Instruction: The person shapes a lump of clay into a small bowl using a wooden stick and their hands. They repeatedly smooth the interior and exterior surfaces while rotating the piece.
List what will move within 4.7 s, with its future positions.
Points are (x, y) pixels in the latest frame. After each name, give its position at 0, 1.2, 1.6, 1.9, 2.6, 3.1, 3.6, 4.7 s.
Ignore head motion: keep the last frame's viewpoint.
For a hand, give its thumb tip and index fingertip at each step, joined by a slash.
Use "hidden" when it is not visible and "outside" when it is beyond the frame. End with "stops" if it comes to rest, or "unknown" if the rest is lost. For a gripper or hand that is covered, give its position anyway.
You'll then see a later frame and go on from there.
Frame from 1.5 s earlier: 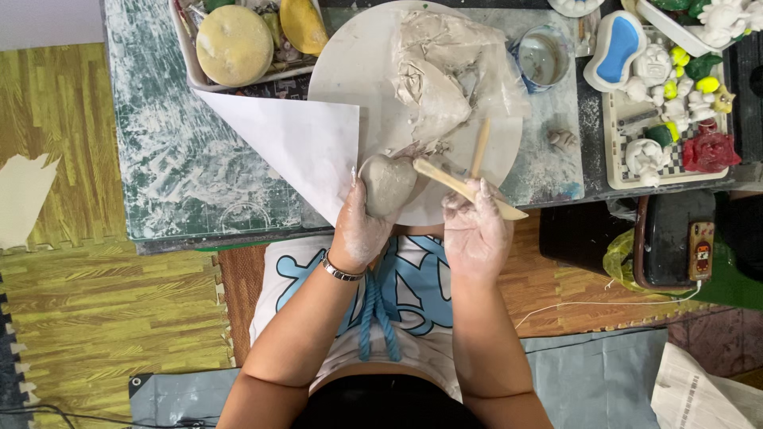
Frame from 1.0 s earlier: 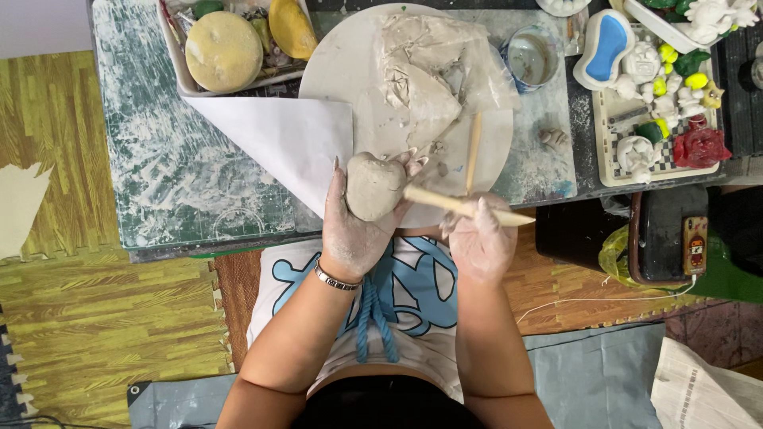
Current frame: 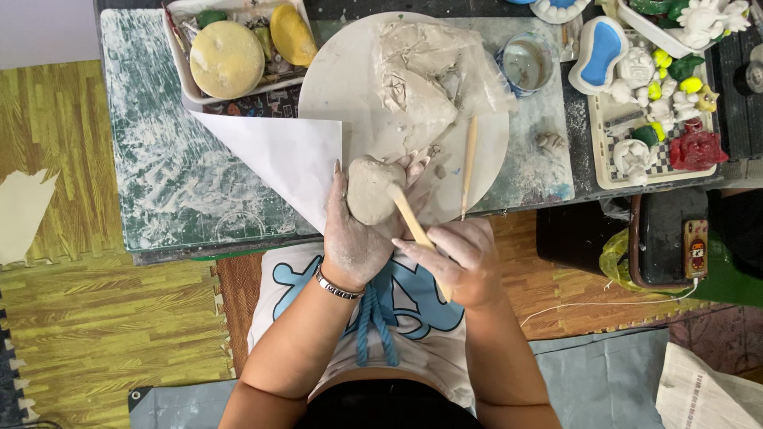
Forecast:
small heart-shaped clay bowl: (374, 189) (358, 169) (356, 156) (350, 146) (360, 141) (363, 140) (366, 147) (363, 155)
flat wooden sculpting tool: (421, 242) (523, 160) outside outside (445, 182) (456, 189) (466, 182) (465, 166)
left hand: (334, 170)/(395, 153) (318, 156)/(376, 129) (323, 142)/(374, 118) (315, 134)/(367, 109) (322, 135)/(374, 108) (322, 131)/(381, 107) (325, 134)/(379, 114) (330, 137)/(364, 128)
right hand: (412, 255)/(409, 250) (521, 210)/(533, 177) outside outside (469, 182)/(466, 177) (475, 195)/(473, 187) (485, 183)/(486, 180) (498, 169)/(491, 164)

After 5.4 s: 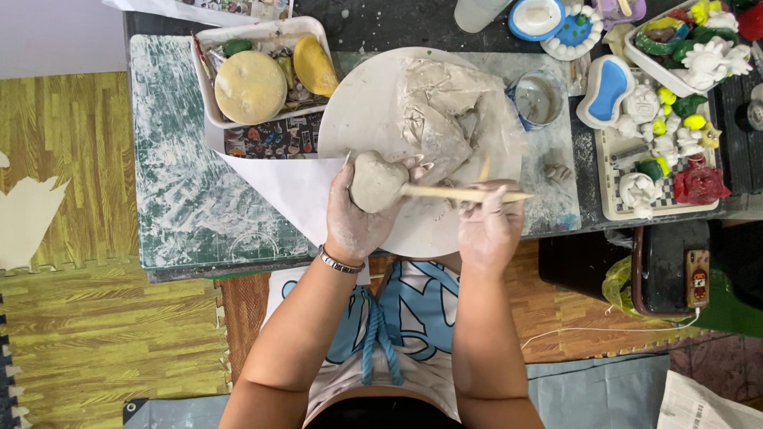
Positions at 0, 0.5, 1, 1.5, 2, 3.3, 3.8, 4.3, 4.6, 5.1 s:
small heart-shaped clay bowl: (377, 181) (375, 176) (384, 172) (384, 173) (393, 171) (391, 176) (380, 178) stops
flat wooden sculpting tool: (467, 194) (470, 197) (417, 221) (409, 220) (420, 216) (413, 226) (432, 206) (425, 202) (411, 215) (466, 201)
left hand: (346, 160)/(385, 153) (342, 152)/(380, 149) (334, 163)/(386, 144) (339, 163)/(389, 147) (343, 171)/(392, 154) (333, 159)/(409, 151) (329, 161)/(392, 143) (344, 158)/(386, 145) (339, 159)/(385, 146) (339, 165)/(379, 149)
right hand: (500, 193)/(491, 191) (499, 194)/(493, 190) (425, 235)/(432, 224) (422, 237)/(428, 232) (431, 240)/(435, 231) (433, 251)/(428, 242) (441, 238)/(441, 231) (429, 233)/(434, 226) (422, 243)/(427, 237) (444, 246)/(433, 233)

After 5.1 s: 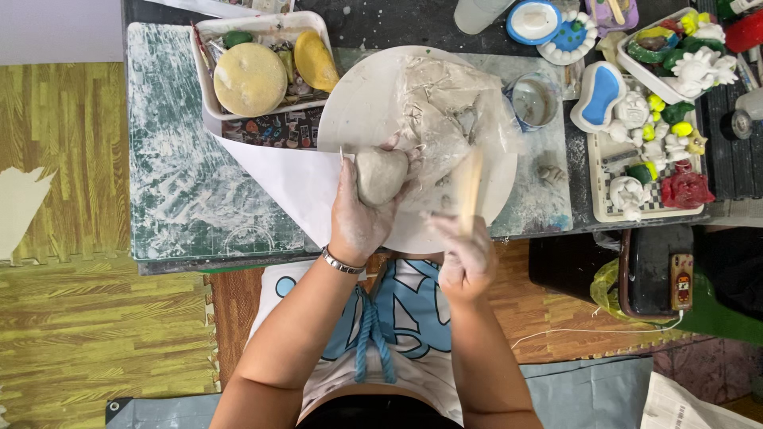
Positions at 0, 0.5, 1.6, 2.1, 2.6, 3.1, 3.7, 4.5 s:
small heart-shaped clay bowl: (380, 174) (379, 172) (391, 185) (381, 182) (383, 178) (390, 185) stops
flat wooden sculpting tool: (470, 197) (426, 160) (464, 183) (430, 161) (434, 162) (481, 197) (476, 202) (462, 219)
left hand: (341, 158)/(382, 143) (349, 161)/(389, 144) (333, 180)/(402, 146) (350, 167)/(400, 146) (354, 172)/(395, 151) (353, 168)/(401, 150) (356, 167)/(402, 155) (355, 167)/(395, 154)
right hand: (447, 241)/(437, 227) (371, 201)/(396, 197) (389, 236)/(435, 214) (379, 213)/(416, 195) (374, 208)/(416, 192) (522, 229)/(480, 200) (521, 215)/(497, 208) (492, 254)/(464, 241)

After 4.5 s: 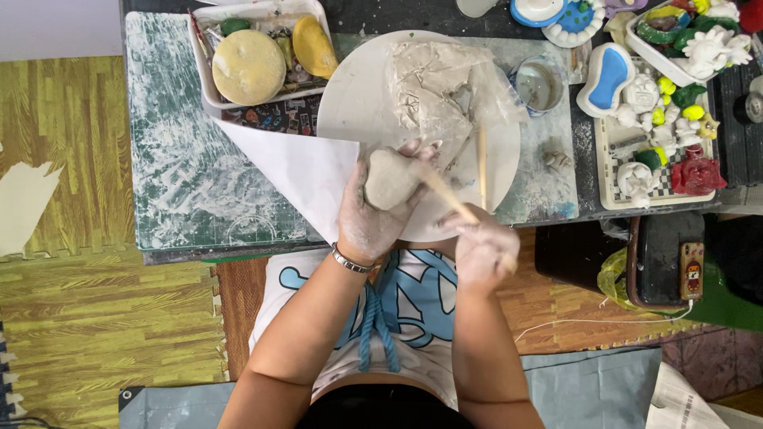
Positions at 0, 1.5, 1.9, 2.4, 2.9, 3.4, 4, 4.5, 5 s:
small heart-shaped clay bowl: (391, 179) (409, 209) (413, 216) (413, 222) (415, 222) (417, 220) (418, 217) (419, 214) (412, 214)
flat wooden sculpting tool: (463, 212) (498, 210) (465, 207) (467, 216) (465, 219) (471, 220) (464, 205) (466, 198) (460, 200)
paper sheet printed with colorful pictures: (287, 145) (287, 145) (287, 145) (287, 145) (287, 145) (290, 184) stops
left hand: (354, 160)/(394, 148) (438, 249)/(385, 180) (407, 261)/(392, 188) (412, 263)/(388, 191) (406, 241)/(387, 192) (349, 283)/(298, 244) (359, 303)/(307, 269) (368, 254)/(333, 262) (379, 206)/(369, 192)
right hand: (492, 247)/(464, 235) (455, 243)/(484, 230) (412, 238)/(452, 227) (427, 229)/(459, 224) (433, 228)/(454, 228) (408, 248)/(451, 230) (401, 237)/(443, 221) (407, 239)/(447, 214) (399, 245)/(439, 217)

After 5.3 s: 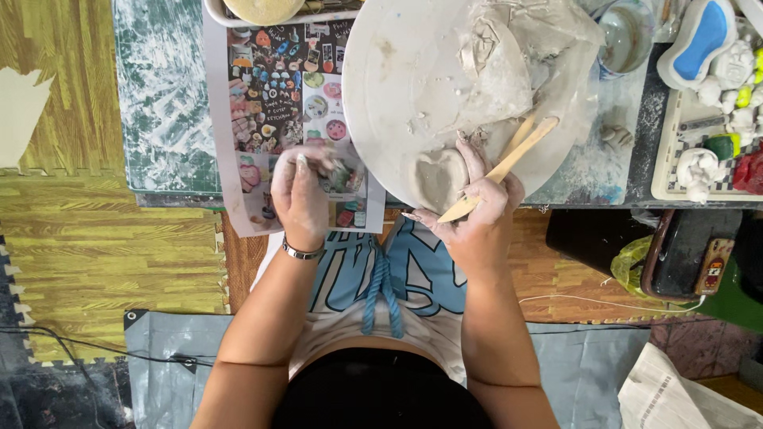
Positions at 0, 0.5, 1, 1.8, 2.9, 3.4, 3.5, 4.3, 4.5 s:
small heart-shaped clay bowl: (440, 178) (439, 181) (455, 183) stops
flat wooden sculpting tool: (498, 170) (499, 172) (510, 164) (517, 169) (515, 174) (510, 175) (509, 175) (504, 178) (505, 179)
left hand: (301, 161)/(319, 157) (398, 193)/(376, 163) (439, 181)/(447, 147) (446, 216)/(445, 146) (439, 205)/(441, 146) (432, 187)/(444, 149) (437, 193)/(446, 151) (459, 201)/(447, 146) (456, 201)/(452, 147)
right hand: (413, 208)/(471, 191) (416, 222)/(476, 187) (436, 220)/(496, 181) (465, 187)/(505, 179) (471, 189)/(500, 179) (430, 215)/(490, 185) (432, 217)/(490, 185) (434, 202)/(486, 186) (430, 211)/(485, 190)

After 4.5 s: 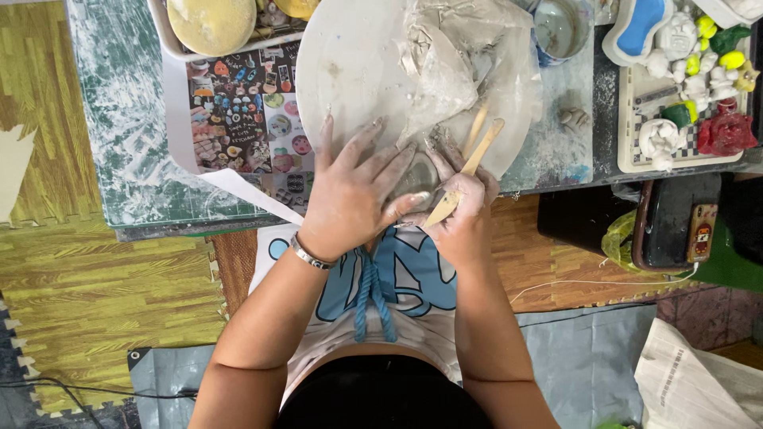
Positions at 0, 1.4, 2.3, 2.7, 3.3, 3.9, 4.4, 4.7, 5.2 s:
small heart-shaped clay bowl: (416, 179) (414, 178) (408, 175) (407, 177) (415, 178) (398, 181) (434, 180) (432, 178) (438, 172)
flat wooden sculpting tool: (466, 173) (465, 166) (454, 152) (467, 164) (473, 173) (450, 180) (500, 170) (460, 152) (463, 152)
left hand: (421, 199)/(410, 148) (173, 227)/(191, 212) (166, 215)/(182, 196) (279, 171)/(286, 165) (399, 172)/(391, 155) (378, 184)/(378, 153) (416, 218)/(397, 151) (414, 213)/(412, 161) (411, 223)/(418, 187)
right hand: (400, 212)/(448, 186) (390, 202)/(437, 182) (389, 202)/(434, 176) (407, 187)/(448, 181) (444, 188)/(462, 184) (400, 200)/(427, 194) (429, 196)/(475, 186) (410, 198)/(440, 171) (415, 192)/(442, 168)

